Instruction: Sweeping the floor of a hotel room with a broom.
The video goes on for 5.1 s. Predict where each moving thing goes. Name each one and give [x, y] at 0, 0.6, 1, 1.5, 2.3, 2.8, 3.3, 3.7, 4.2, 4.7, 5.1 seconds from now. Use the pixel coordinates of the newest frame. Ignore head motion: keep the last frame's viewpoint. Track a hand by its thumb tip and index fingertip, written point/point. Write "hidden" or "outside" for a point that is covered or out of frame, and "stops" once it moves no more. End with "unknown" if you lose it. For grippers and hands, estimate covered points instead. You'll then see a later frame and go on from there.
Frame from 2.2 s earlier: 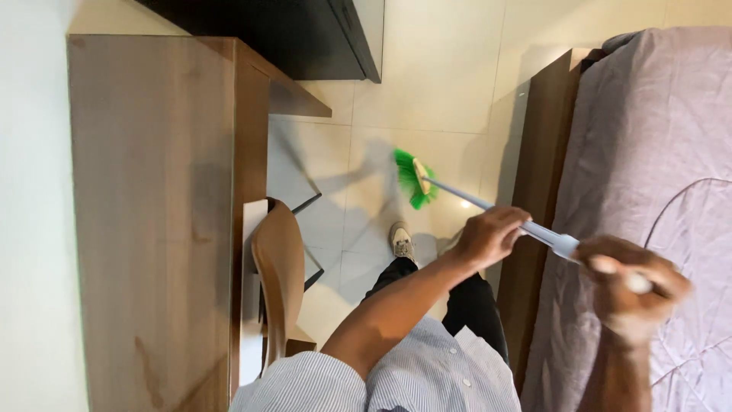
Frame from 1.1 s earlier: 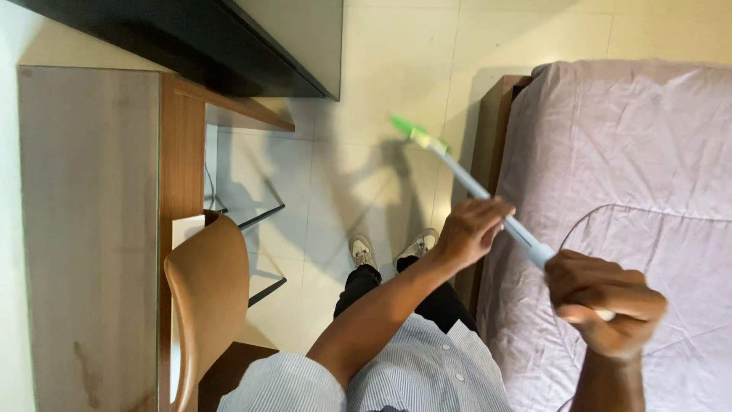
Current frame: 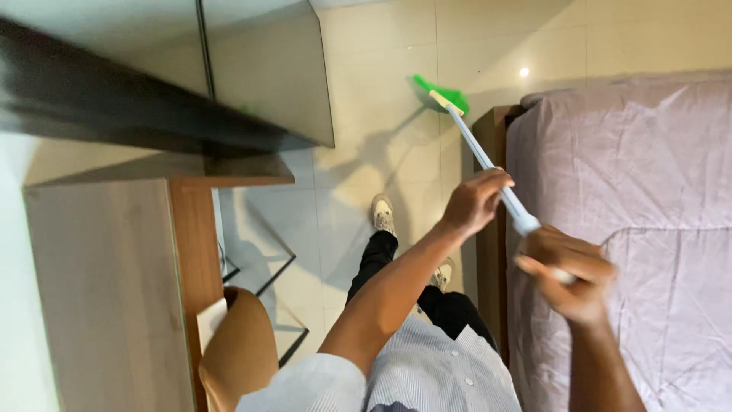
broom with green bristles and pale handle: [480, 154] [425, 104] [379, 83] [470, 34] outside outside outside outside outside outside outside
left hand: [501, 191]/[509, 183] [443, 148]/[453, 140] [416, 117]/[427, 109] [504, 85]/[518, 72] [484, 40]/[502, 29] [474, 20]/[490, 15] [491, 37]/[510, 21] [483, 35]/[496, 24] [511, 23]/[535, 9] [533, 21]/[558, 6] [543, 17]/[563, 4]
right hand: [523, 263]/[541, 274] [439, 150]/[453, 172] [470, 93]/[462, 107] [655, 41]/[638, 47] outside outside outside outside outside outside outside

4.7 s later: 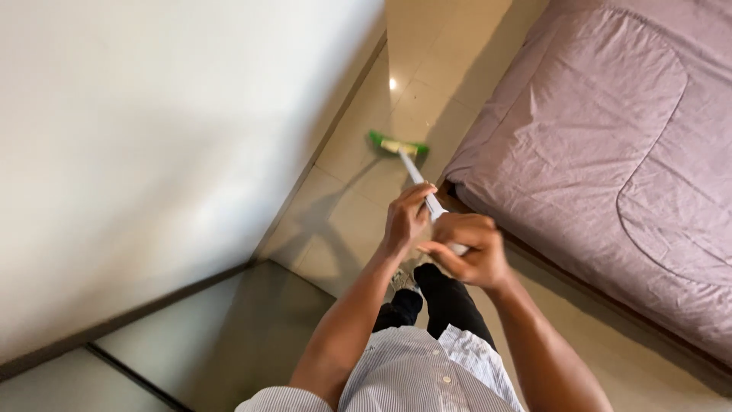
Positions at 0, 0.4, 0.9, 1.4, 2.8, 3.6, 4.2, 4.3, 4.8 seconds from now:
broom with green bristles and pale handle: [415, 176] [416, 154] [375, 147] [337, 140] [377, 123] [403, 30] outside outside outside
left hand: [429, 202]/[433, 186] [424, 180]/[427, 165] [400, 172]/[407, 160] [389, 178]/[394, 164] [398, 165]/[406, 156] [415, 82]/[420, 71] [406, 36]/[412, 26] [407, 24]/[415, 6] [399, 16]/[404, 6]
right hand: [423, 244]/[441, 253] [410, 206]/[436, 214] [394, 158]/[408, 173] [390, 160]/[406, 182] [370, 155]/[390, 178] [394, 70]/[410, 85] outside outside outside

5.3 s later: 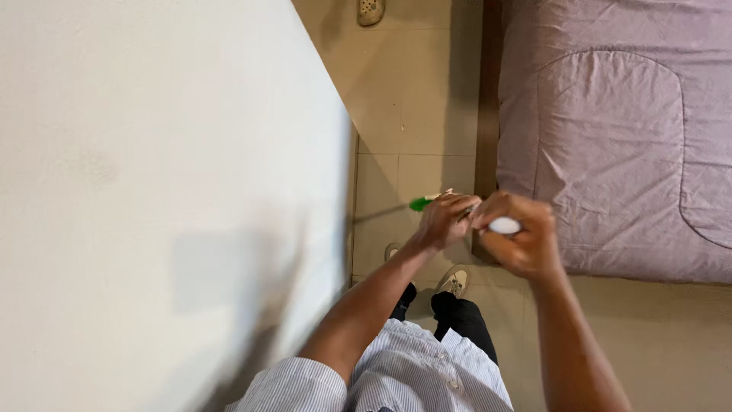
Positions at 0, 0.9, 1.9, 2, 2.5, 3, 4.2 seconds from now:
broom with green bristles and pale handle: [444, 200] [475, 151] [523, 121] [510, 114] [496, 44] [444, 14] [403, 17]
left hand: [475, 214]/[479, 201] [486, 186]/[491, 172] [524, 161]/[533, 150] [503, 152]/[510, 146] [502, 97]/[506, 83] [464, 61]/[469, 46] [426, 57]/[431, 47]
right hand: [489, 225]/[489, 222] [524, 226]/[531, 225] [615, 157]/[620, 148] [570, 153]/[579, 145] [537, 55]/[539, 49] [532, 20]/[533, 16] [478, 5]/outside

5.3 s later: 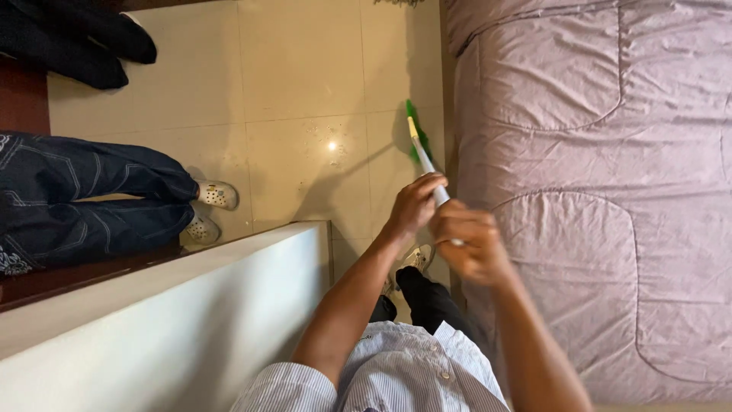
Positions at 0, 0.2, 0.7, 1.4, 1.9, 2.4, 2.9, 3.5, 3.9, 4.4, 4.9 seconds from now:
broom with green bristles and pale handle: [428, 167] [411, 157] [392, 64] outside outside outside outside outside outside outside outside
left hand: [435, 192]/[443, 180] [425, 179]/[433, 165] [416, 99]/[423, 85] [405, 26]/[412, 13] outside outside outside outside outside outside outside
right hand: [447, 242]/[449, 244] [460, 215]/[462, 215] [440, 91]/[442, 91] outside outside outside outside outside outside outside outside

